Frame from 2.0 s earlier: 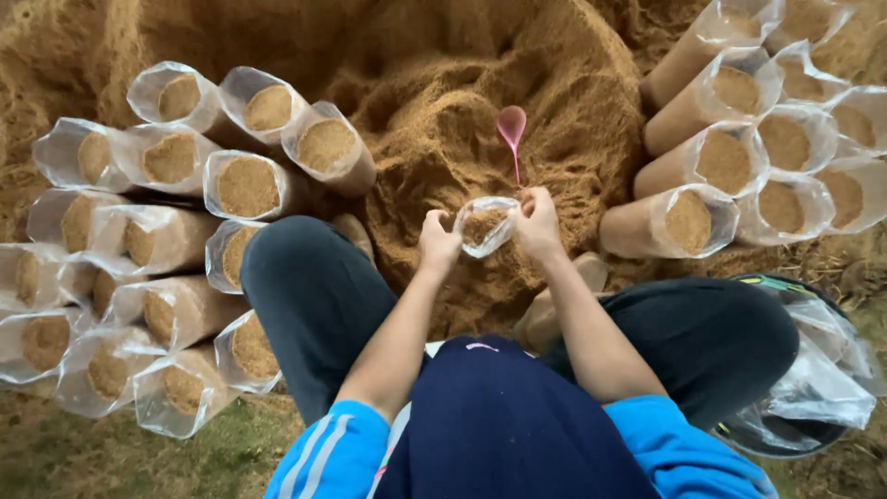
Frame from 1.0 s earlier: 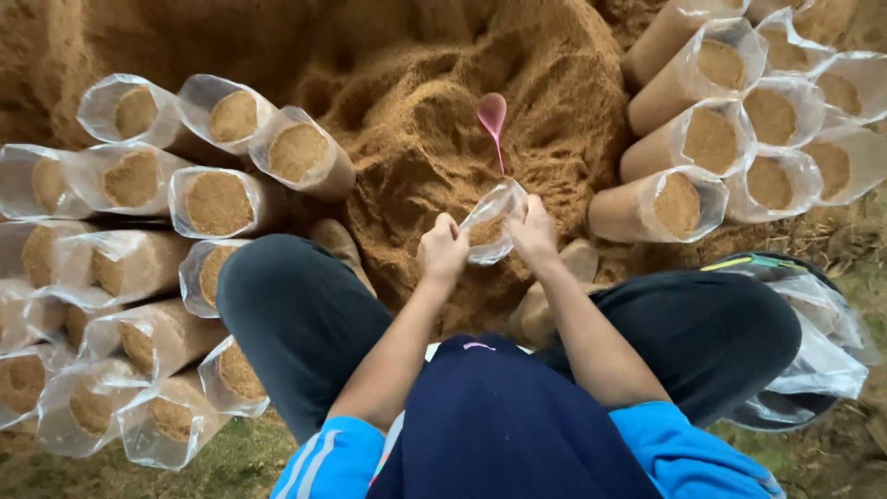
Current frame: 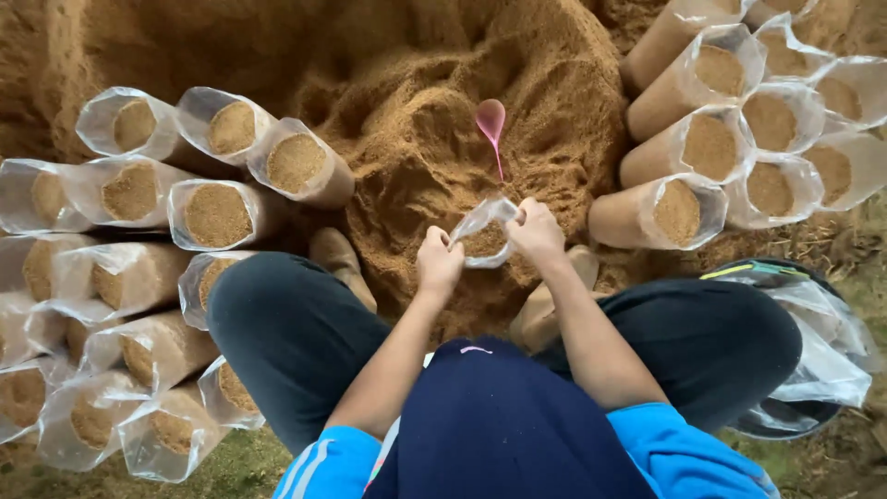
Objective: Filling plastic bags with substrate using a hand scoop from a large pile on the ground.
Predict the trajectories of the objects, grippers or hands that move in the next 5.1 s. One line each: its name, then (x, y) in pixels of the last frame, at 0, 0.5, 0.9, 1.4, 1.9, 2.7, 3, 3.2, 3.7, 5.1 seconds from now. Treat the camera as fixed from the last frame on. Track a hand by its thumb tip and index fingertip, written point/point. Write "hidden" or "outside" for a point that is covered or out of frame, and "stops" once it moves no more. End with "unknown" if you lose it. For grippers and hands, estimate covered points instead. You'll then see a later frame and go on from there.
clear plastic bag of substrate: (485, 234) (481, 244) (482, 246) (475, 250) (480, 231) (475, 229) (481, 222) (480, 230) (483, 252) (470, 240)
left hand: (459, 245)/(448, 246) (449, 241)/(452, 235) (462, 238)/(461, 240) (439, 226)/(452, 234) (434, 215)/(443, 227) (429, 196)/(444, 207) (424, 207)/(439, 217) (441, 194)/(446, 221) (447, 220)/(453, 233) (441, 229)/(442, 216)
right hand: (508, 225)/(517, 224) (518, 245)/(513, 242) (502, 229)/(504, 222) (495, 254)/(490, 246) (514, 217)/(508, 213) (501, 214)/(493, 214) (513, 199)/(511, 211) (523, 201)/(512, 210) (518, 220)/(506, 228) (510, 185)/(508, 182)

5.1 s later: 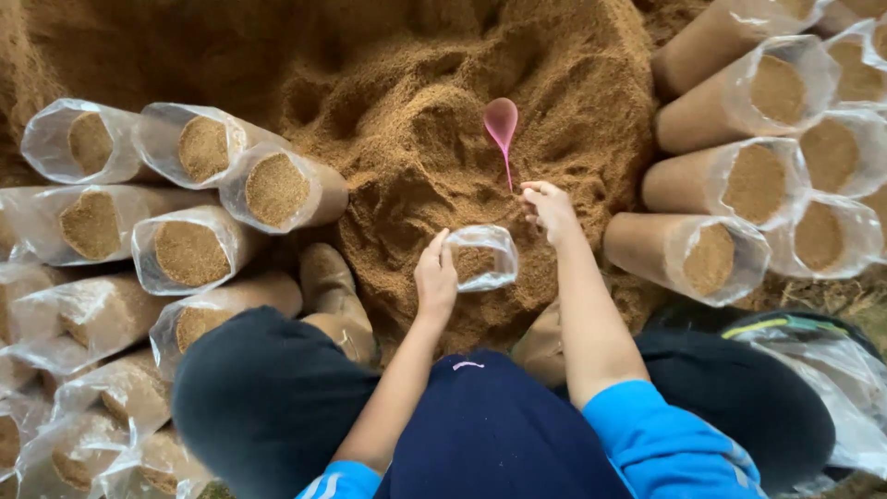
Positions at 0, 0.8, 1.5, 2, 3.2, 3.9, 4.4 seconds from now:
clear plastic bag of substrate: (480, 258) (483, 242) (483, 255) (486, 237) (492, 252) (485, 263) (484, 256)
pink plastic scoop: (503, 133) (519, 118) (458, 140) (502, 176) (504, 252) (562, 157) (562, 157)
left hand: (448, 246)/(450, 229) (460, 245)/(474, 230) (462, 266)/(467, 234) (472, 249)/(466, 215) (475, 270)/(471, 234) (467, 285)/(472, 249) (461, 278)/(467, 239)
right hand: (526, 188)/(524, 183) (532, 148)/(536, 134) (482, 161)/(479, 150) (532, 202)/(528, 189) (524, 271)/(526, 267) (464, 272)/(463, 262) (473, 269)/(473, 260)

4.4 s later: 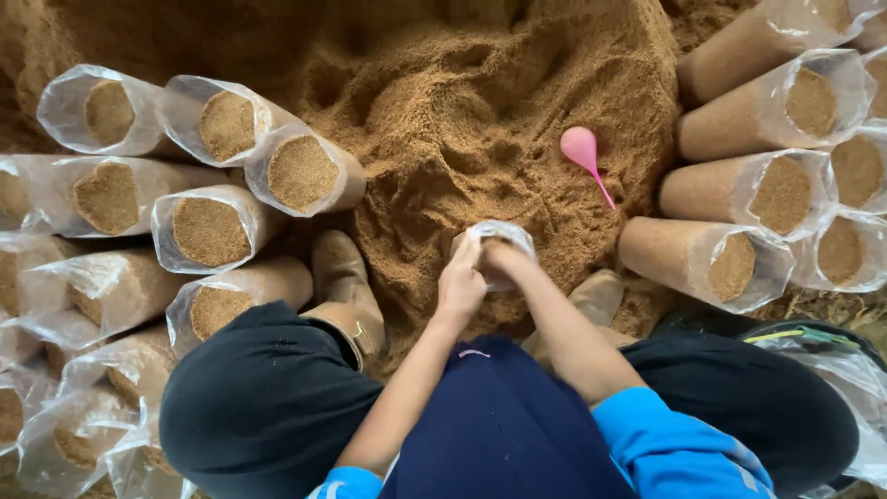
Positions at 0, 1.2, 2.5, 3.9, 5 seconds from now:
right hand: (484, 265)/(484, 256) (484, 265)/(485, 258) (469, 252)/(471, 248) (454, 259)/(458, 257) (486, 261)/(483, 258)

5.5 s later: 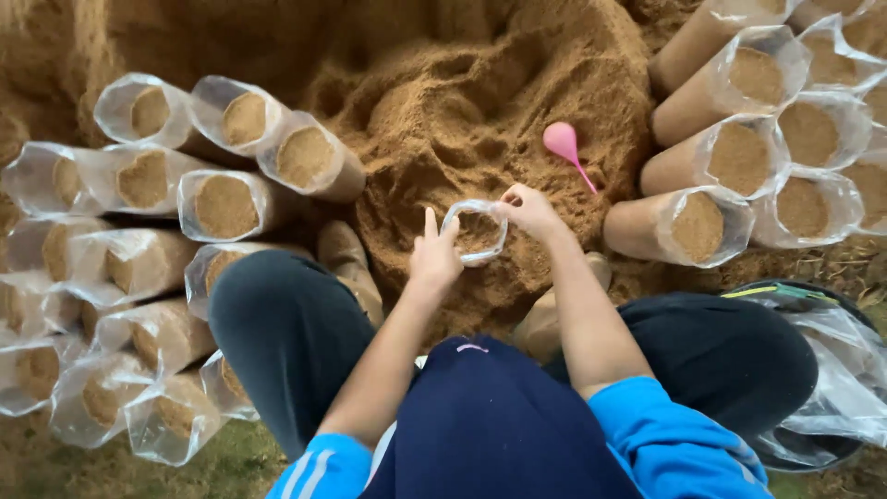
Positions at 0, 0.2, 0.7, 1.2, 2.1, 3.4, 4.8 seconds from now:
pink plastic scoop: (567, 148) (567, 148) (556, 151) (520, 129) (461, 162) (520, 190) (461, 155)
left hand: (457, 252)/(455, 223) (450, 217)/(451, 183) (410, 182)/(416, 151) (417, 181)/(416, 159) (405, 193)/(401, 164) (419, 175)/(415, 158) (406, 187)/(399, 159)
right hand: (496, 209)/(503, 206) (528, 183)/(530, 181) (565, 172)/(569, 165) (527, 151)/(529, 150) (476, 169)/(475, 162) (540, 174)/(544, 176) (490, 170)/(488, 163)

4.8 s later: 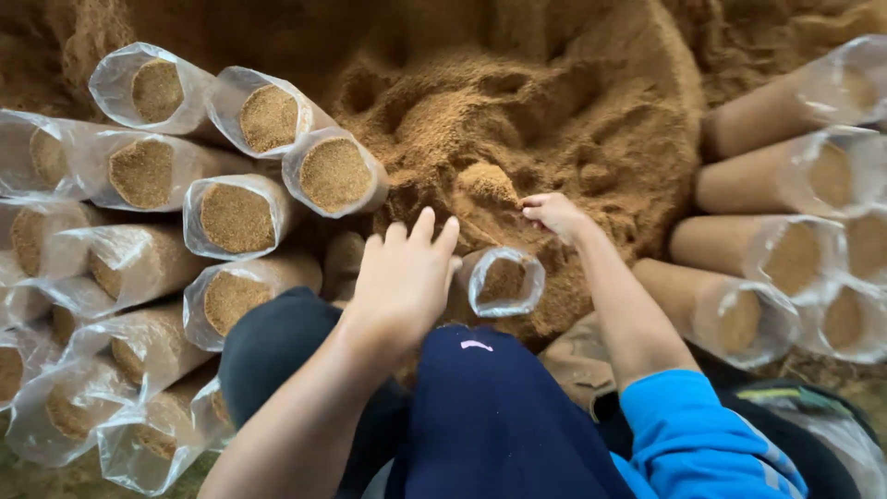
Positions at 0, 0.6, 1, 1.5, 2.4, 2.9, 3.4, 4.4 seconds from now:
pink plastic scoop: (496, 191) (540, 266) (545, 262) (544, 192) (513, 181) (545, 265) (604, 212) (486, 168)
left hand: (457, 264)/(452, 223) (470, 246)/(458, 221) (449, 263)/(442, 230) (450, 276)/(447, 237) (465, 264)/(456, 226) (474, 242)/(465, 220) (470, 270)/(464, 228) (477, 261)/(469, 215)
right hand: (523, 211)/(521, 201) (585, 268)/(578, 272) (569, 253)/(569, 257) (555, 212)/(555, 205) (540, 206)/(538, 192) (585, 280)/(583, 278) (635, 221)/(644, 228) (512, 190)/(504, 179)

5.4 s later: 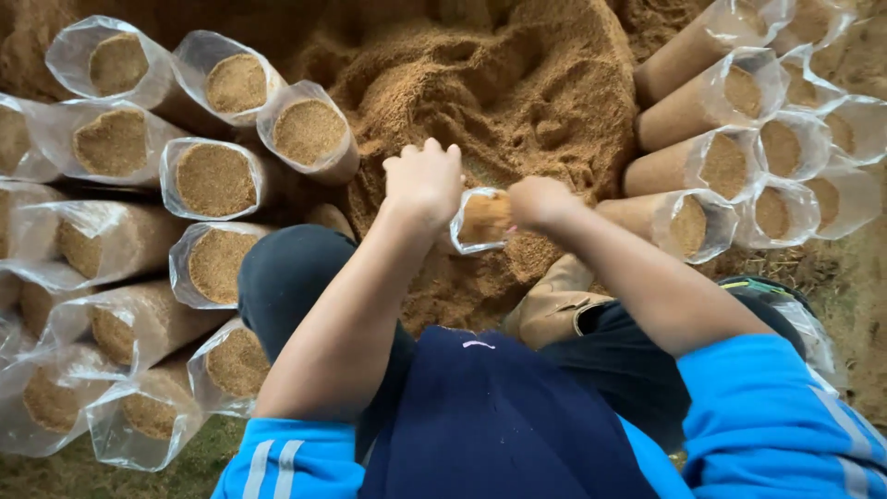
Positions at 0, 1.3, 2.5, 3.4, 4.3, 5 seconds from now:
clear plastic bag of substrate: (480, 222) (480, 222) (482, 237) (488, 231) (491, 227) (493, 235)
pink plastic scoop: (492, 215) (442, 120) hidden (537, 152) stops
left hand: (459, 179)/(446, 161) (450, 174)/(438, 137) (465, 236)/(456, 213) (464, 223)/(456, 224) (470, 221)/(461, 207) (468, 223)/(460, 216)
right hand: (523, 218)/(525, 224) (460, 133)/(456, 127) (490, 243)/(496, 238) (517, 221)/(520, 226) (512, 214)/(517, 213) (479, 235)/(472, 238)

